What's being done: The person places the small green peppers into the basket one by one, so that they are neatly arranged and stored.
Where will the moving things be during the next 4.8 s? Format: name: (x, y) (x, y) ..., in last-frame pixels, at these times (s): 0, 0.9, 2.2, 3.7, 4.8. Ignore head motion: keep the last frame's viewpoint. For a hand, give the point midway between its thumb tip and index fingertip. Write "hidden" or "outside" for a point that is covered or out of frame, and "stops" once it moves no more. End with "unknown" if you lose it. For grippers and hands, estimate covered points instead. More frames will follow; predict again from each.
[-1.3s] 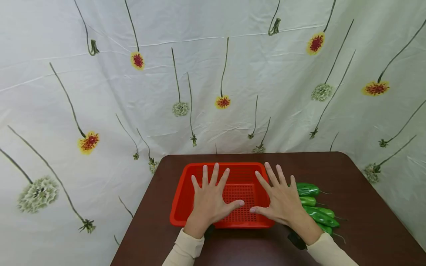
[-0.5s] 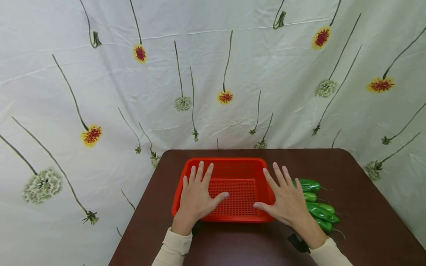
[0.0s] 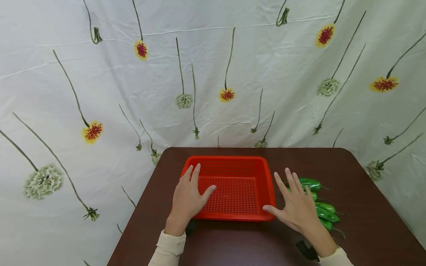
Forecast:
left hand: (199, 175) (183, 179) (178, 187) stops
right hand: (261, 189) (278, 195) (303, 208) (311, 218) (308, 227)

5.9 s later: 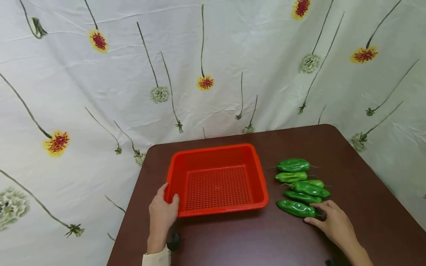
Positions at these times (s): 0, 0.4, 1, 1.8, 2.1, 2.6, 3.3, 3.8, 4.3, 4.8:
small glossy green pepper: (298, 209) (296, 209) (296, 209) (301, 197) (301, 189) (293, 172) (265, 154) (241, 151) (222, 153) (213, 153)
right hand: (298, 213) (298, 215) (297, 214) (303, 202) (303, 194) (294, 176) (268, 159) (244, 155) (226, 157) (217, 157)

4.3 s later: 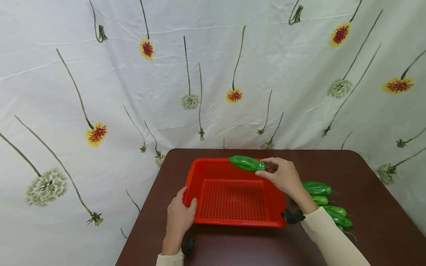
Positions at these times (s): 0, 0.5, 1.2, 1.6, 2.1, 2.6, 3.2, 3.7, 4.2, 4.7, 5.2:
small glossy green pepper: (248, 163) (238, 162) (225, 166) (222, 172) (220, 177) (219, 181) stops
right hand: (249, 168) (240, 167) (227, 169) (223, 173) (220, 177) (218, 180) (216, 181) (216, 181) (218, 182) (219, 180) (221, 171)

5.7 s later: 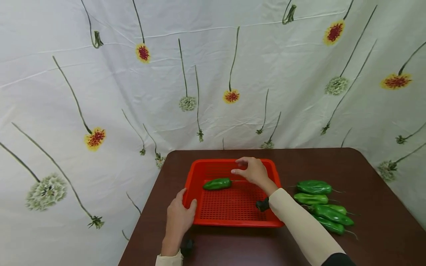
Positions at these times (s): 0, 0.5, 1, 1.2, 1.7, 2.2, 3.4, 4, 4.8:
right hand: (225, 167) (232, 159) (246, 157) (251, 158) (270, 168) (281, 186) (321, 217) (331, 218) (328, 219)

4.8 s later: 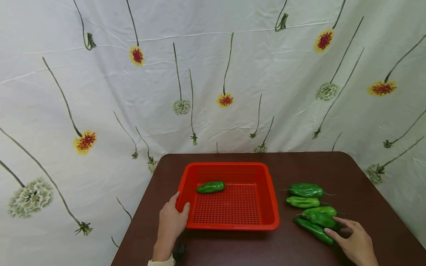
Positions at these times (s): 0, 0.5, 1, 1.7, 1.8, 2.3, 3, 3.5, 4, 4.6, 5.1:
small glossy green pepper: (323, 220) (324, 219) (320, 223) (319, 224) (318, 223) (322, 222) (324, 206) (308, 187) (287, 174) (256, 167) (238, 175)
right hand: (320, 221) (319, 219) (315, 222) (313, 224) (313, 225) (317, 223) (319, 207) (303, 188) (283, 177) (252, 169) (234, 175)

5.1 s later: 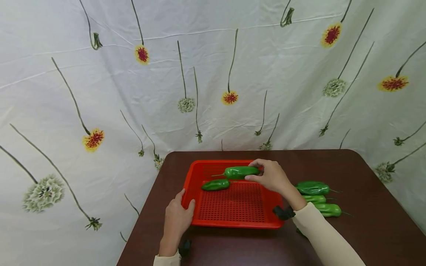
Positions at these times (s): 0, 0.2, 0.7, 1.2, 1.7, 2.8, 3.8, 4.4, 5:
small glossy green pepper: (242, 173) (238, 173) (228, 174) (221, 178) (218, 185) (223, 195) (220, 197) stops
right hand: (239, 173) (235, 173) (225, 175) (218, 179) (215, 186) (219, 195) (216, 195) stops

